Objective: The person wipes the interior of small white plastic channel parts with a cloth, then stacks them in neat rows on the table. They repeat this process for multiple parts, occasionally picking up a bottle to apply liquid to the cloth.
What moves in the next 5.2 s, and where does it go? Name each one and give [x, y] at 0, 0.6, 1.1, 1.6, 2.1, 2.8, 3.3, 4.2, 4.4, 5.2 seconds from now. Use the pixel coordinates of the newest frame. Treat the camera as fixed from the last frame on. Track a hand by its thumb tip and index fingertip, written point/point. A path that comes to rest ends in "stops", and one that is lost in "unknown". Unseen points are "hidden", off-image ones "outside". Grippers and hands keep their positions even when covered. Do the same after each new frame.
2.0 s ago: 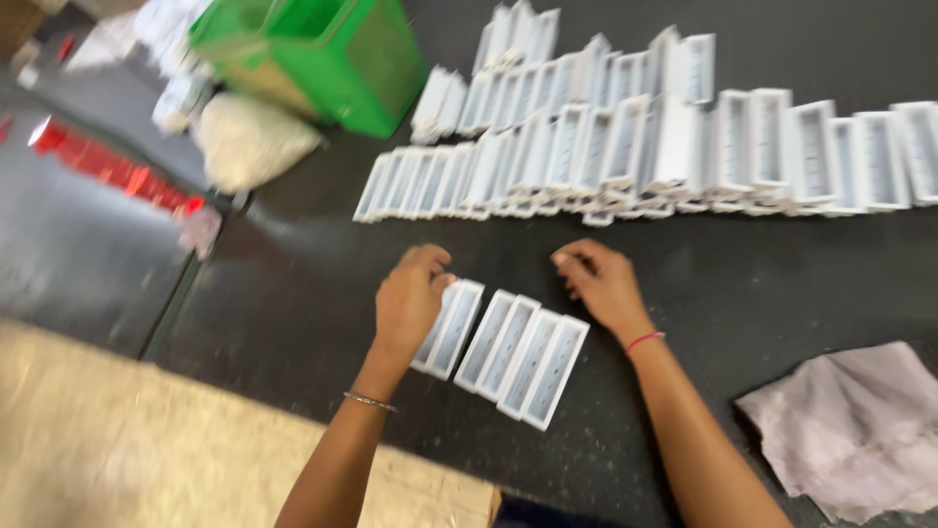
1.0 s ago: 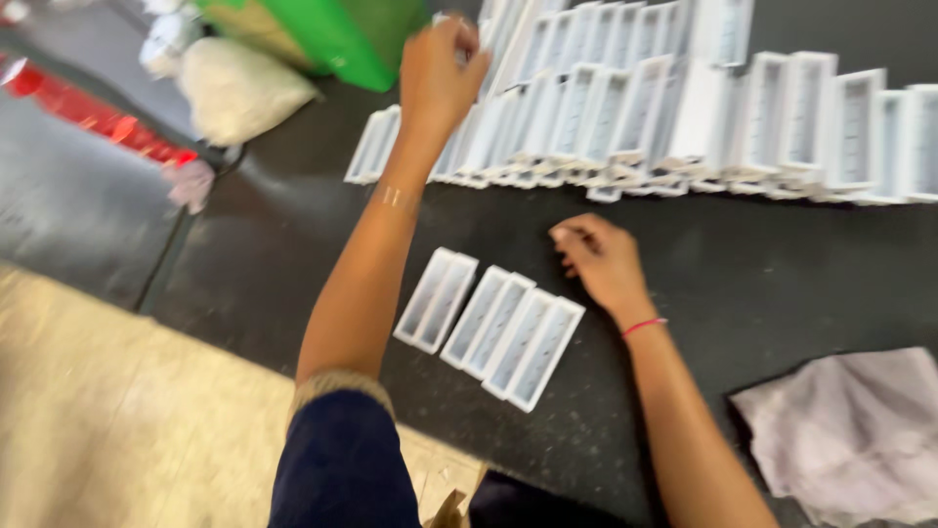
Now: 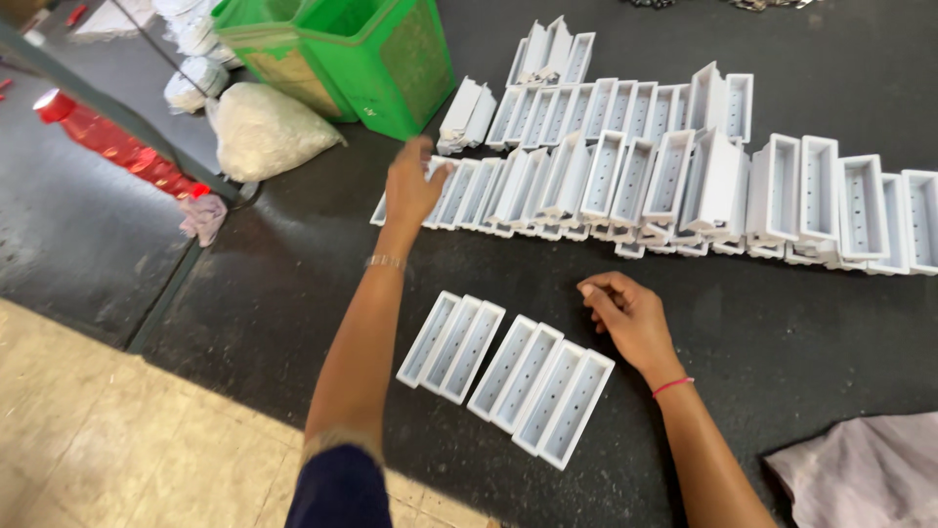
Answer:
bunch of white plastic channels: [466, 116] [470, 111] [475, 107] [456, 70] [389, 291] [398, 311] [378, 312] [401, 309] [405, 319] [388, 332]
left hand: [451, 163]/[429, 140] [482, 140]/[454, 135] [473, 141]/[447, 114] [467, 107]/[420, 78] [395, 325]/[359, 299] [396, 309]/[377, 313] [354, 304]/[320, 291] [417, 299]/[389, 265] [419, 308]/[392, 277] [526, 122]/[510, 111]

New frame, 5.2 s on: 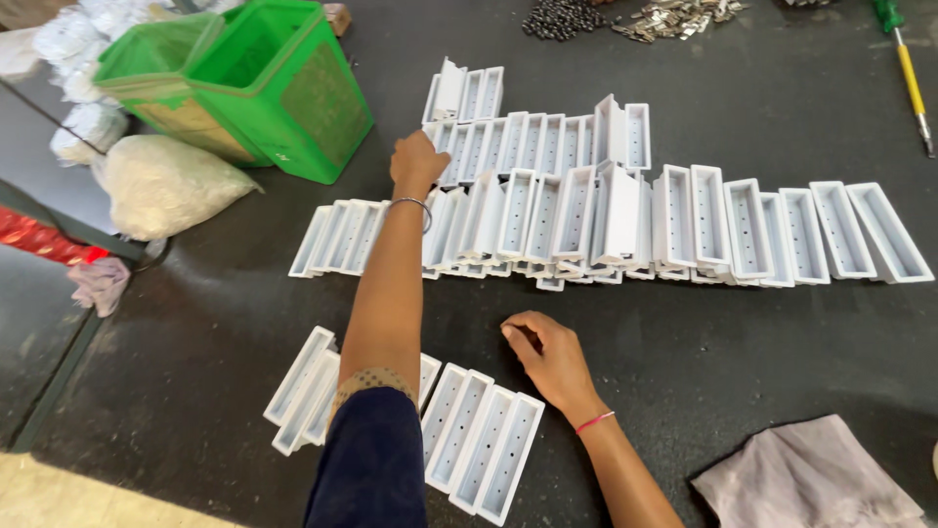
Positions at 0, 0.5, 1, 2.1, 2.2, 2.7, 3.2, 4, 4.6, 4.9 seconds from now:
bunch of white plastic channels: [447, 151] [435, 141] [286, 246] [263, 386] stops
bunch of white plastic channels: [495, 147] [495, 147] [495, 147] [495, 147] [493, 143] [477, 142] [389, 226] [223, 383] stops
left hand: [447, 155]/[430, 145] [439, 152]/[430, 148] [298, 262]/[279, 261] [470, 162]/[455, 150] [491, 150]/[480, 142] [483, 141]/[470, 128] unknown

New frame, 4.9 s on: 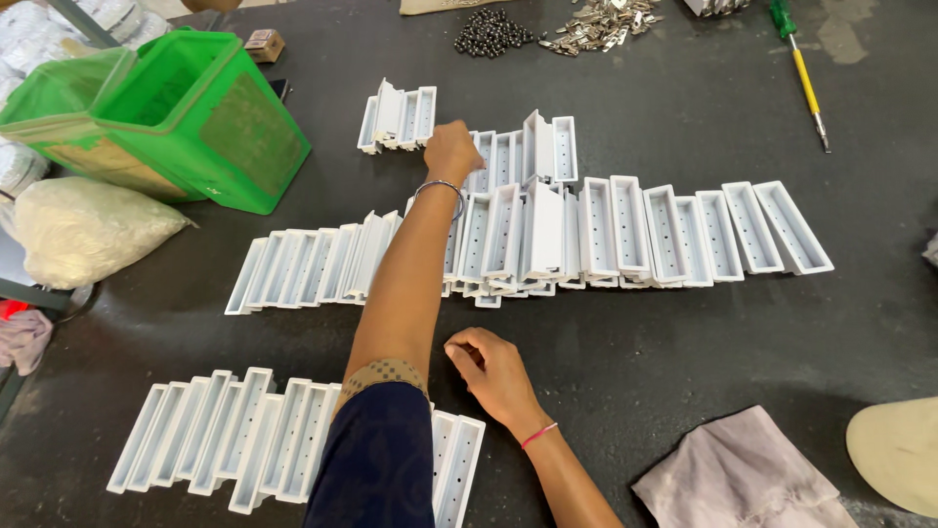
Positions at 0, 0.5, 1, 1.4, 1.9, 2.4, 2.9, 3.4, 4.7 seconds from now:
bunch of white plastic channels: [472, 158] [458, 152] [316, 280] [121, 455] [134, 436] [113, 428] stops
white plastic channel: [538, 145] [538, 145] [538, 145] [538, 145] [538, 145] [538, 145] [538, 145] [534, 144] [512, 492]
left hand: [482, 165]/[464, 144] [468, 153]/[454, 143] unknown
right hand: [450, 350]/[451, 350] [449, 349]/[449, 350] [462, 339]/[462, 337] [468, 332]/[468, 329] [468, 335]/[467, 333] [459, 342]/[458, 341] [454, 345]/[455, 343] [449, 351]/[450, 352] [513, 308]/[511, 307]

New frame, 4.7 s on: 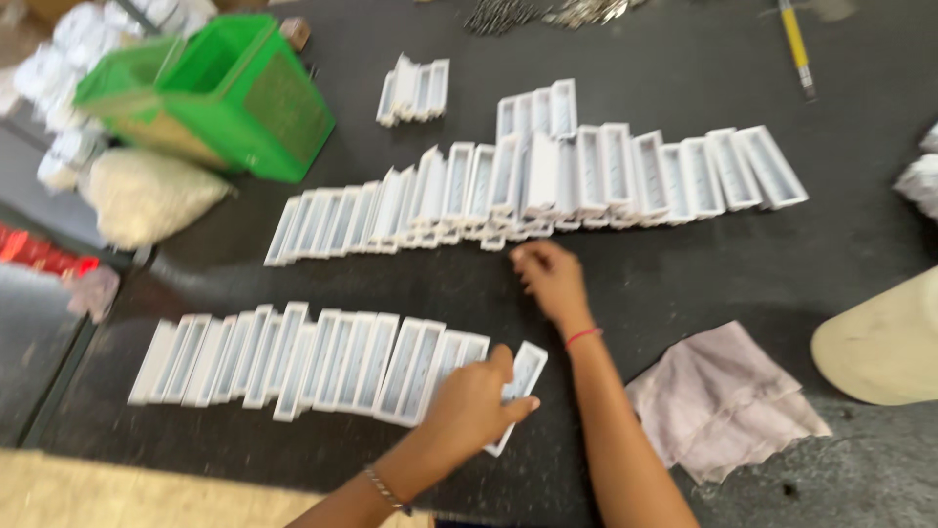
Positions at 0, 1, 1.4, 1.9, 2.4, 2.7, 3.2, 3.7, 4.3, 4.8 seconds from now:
bunch of four white plastic channels: [536, 113] [542, 118] [539, 118] [525, 36] [646, 274] [649, 291] [662, 303] stops
left hand: [529, 393]/[502, 373] [560, 133]/[531, 116] [554, 125]/[532, 114] [551, 35]/[524, 30] [657, 284]/[646, 271] [663, 311]/[646, 290] [640, 288]/[622, 252] [327, 245]/[323, 240] [305, 258]/[306, 253] [338, 262]/[341, 258]
right hand: [520, 254]/[518, 255] [504, 258]/[506, 258] [505, 258]/[506, 258] [508, 256]/[511, 254] [493, 255]/[500, 244] [493, 258]/[495, 255] [502, 259]/[506, 254] [526, 256]/[528, 256] [450, 165]/[455, 158] [427, 111]/[416, 92]

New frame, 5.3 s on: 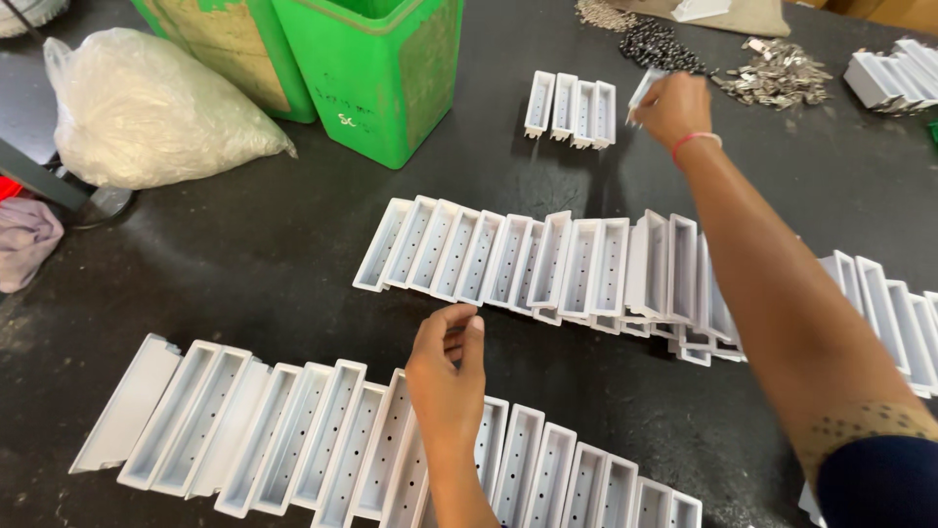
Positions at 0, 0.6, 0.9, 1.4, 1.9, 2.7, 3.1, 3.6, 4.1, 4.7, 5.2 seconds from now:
white plastic channel: [646, 95] [624, 113] [621, 119] [646, 129] [697, 254] outside outside stops
bunch of white plastic channels: [592, 113] [595, 115] [600, 121] [623, 128] [670, 255] outside outside stops
pair of white plastic channels: [551, 106] [551, 106] [551, 106] [551, 106] [551, 106] [551, 106] [551, 106] [549, 104] [594, 124] outside outside
left hand: [474, 320]/[470, 312] [478, 323]/[475, 314] [490, 324]/[487, 317] [487, 321]/[484, 313] [461, 317]/[455, 309] [453, 304]/[447, 297] [469, 310]/[467, 300] [484, 319]/[483, 309] [474, 316]/[467, 307] [453, 305]/[449, 298] [446, 301]/[444, 290]
right hand: [625, 110]/[634, 100] [586, 118]/[620, 118] [589, 130]/[621, 120] [608, 136]/[649, 122] unknown

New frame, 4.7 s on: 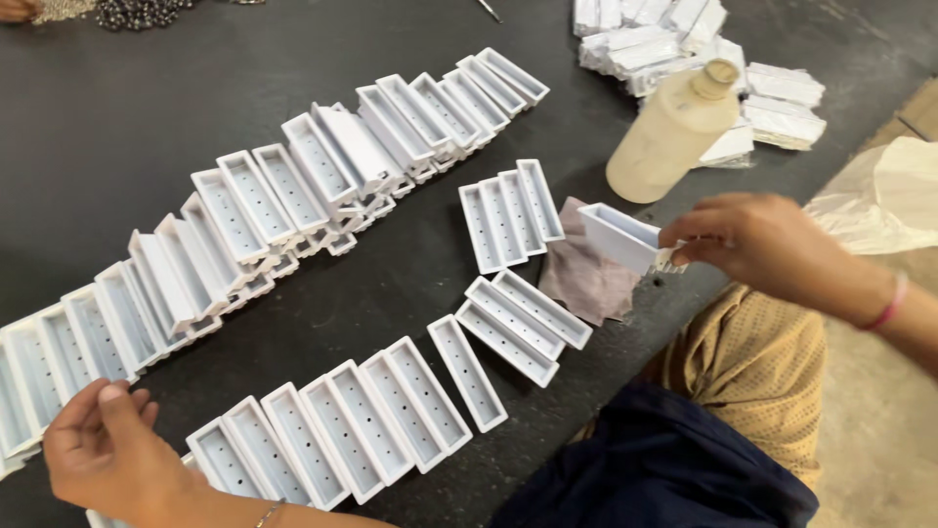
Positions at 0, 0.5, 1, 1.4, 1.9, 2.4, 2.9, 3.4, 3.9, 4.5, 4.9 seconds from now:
pair of white plastic channels: [624, 238] [613, 217] [618, 209] [618, 209] [618, 209] [618, 209] [618, 209] [618, 209] hidden hidden hidden
stack of white plastic channels: [300, 191] [300, 191] [300, 191] [300, 191] [309, 180] [295, 169] [260, 117] [236, 84] [219, 56] [206, 41] [206, 42]
left hand: [112, 392]/[101, 390] [122, 389]/[108, 383] [156, 374]/[134, 370] [280, 306]/[145, 281] [354, 254]/[279, 180] [337, 230]/[269, 170] [309, 184]/[234, 120] [286, 155]/[212, 85] [267, 132]/[194, 59] [261, 120]/[185, 45] [266, 109]/[167, 49]
right hand: [665, 258]/[648, 238] [635, 259]/[618, 241] [425, 225]/[390, 155] [377, 236]/[323, 166] [384, 236]/[333, 165] [369, 212]/[326, 139] [339, 160]/[292, 86] [315, 134]/[265, 51] [297, 112]/[246, 23] [283, 98]/[241, 10] [289, 100]/[244, 14]

